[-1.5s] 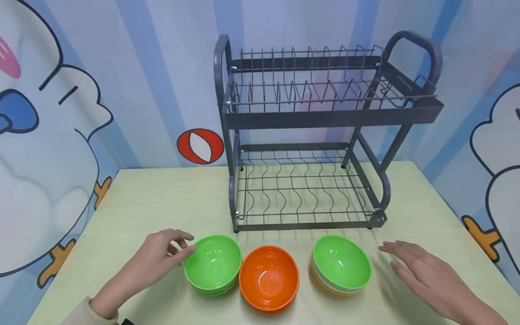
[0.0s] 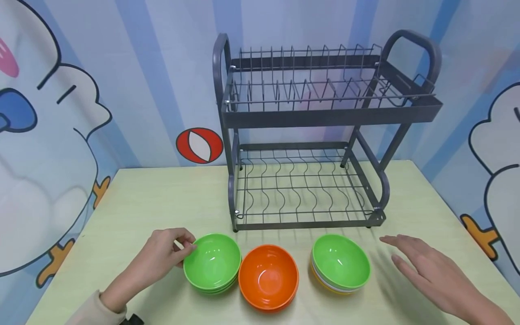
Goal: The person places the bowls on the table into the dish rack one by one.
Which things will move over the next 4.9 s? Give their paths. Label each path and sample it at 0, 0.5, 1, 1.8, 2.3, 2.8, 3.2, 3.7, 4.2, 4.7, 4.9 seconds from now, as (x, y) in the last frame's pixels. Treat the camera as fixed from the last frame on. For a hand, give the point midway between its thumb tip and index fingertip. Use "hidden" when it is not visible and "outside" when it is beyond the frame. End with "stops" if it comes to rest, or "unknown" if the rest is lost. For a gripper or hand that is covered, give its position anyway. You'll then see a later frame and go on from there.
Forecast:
green plastic bowl: (212, 262) (211, 261) (210, 257) (224, 248) (232, 246) (245, 244) (254, 240) (264, 236) (270, 235) stops
left hand: (201, 240) (201, 240) (200, 233) (211, 225) (219, 220) (230, 218) (238, 214) (247, 209) (252, 207) (254, 205) (255, 203)
right hand: (371, 241) (374, 238) (372, 231) (351, 212) (332, 214) (313, 213) (289, 210) (278, 204) (280, 202) stops

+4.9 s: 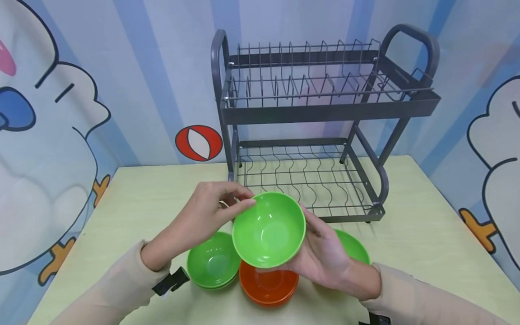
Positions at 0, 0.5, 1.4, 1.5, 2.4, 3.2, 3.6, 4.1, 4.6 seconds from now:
green plastic bowl: (269, 230) (277, 226) (288, 221) (289, 220) (304, 202) (317, 180) (318, 171) (319, 164) (313, 158)
left hand: (255, 199) (235, 181) stops
right hand: (282, 198) (290, 193) (301, 191) (302, 190) (313, 175) (323, 157) (321, 151) (318, 147) (310, 143)

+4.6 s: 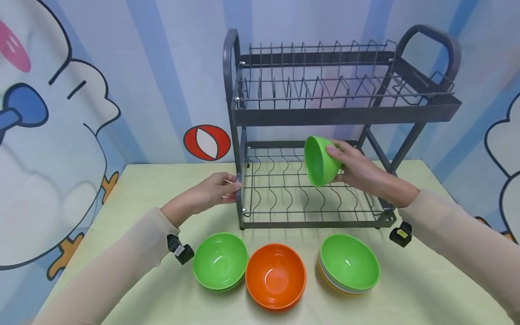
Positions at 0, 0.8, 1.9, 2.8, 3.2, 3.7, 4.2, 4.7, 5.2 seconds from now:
green plastic bowl: (323, 161) (305, 157) (287, 156) (278, 157) stops
right hand: (320, 145) (297, 147) (276, 151) (264, 153) stops

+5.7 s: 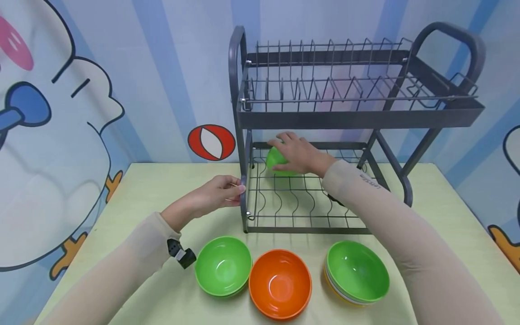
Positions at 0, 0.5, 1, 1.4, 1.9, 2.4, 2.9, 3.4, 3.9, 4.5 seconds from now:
left hand: (246, 187) (246, 187) (245, 187) (241, 186) (237, 194) (232, 215) (228, 229) (224, 235) stops
right hand: (269, 156) (269, 155) (271, 158) (273, 162) (276, 170) (281, 176) (289, 186) (302, 200) (313, 212) (310, 227)

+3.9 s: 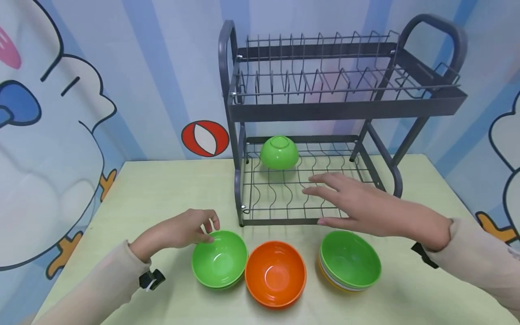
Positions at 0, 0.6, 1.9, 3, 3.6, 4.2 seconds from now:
green plastic bowl: (219, 259) (219, 259) (216, 254) (232, 245) (251, 241) (262, 234)
left hand: (219, 232) (218, 232) (215, 226) (230, 214) (247, 208) (254, 203)
right hand: (307, 204) (304, 219) (299, 227) (292, 206) (277, 210) (273, 201)

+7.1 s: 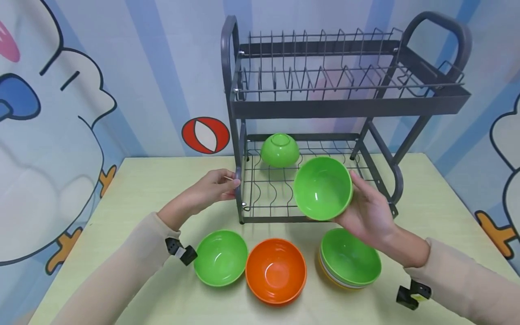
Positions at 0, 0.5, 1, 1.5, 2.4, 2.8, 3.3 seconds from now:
green plastic bowl: (323, 189) (335, 177) (344, 168) (349, 162) (350, 151) (341, 147) (332, 147)
right hand: (332, 166) (342, 157) (347, 150) (350, 145) (342, 137) (333, 137) (321, 141)

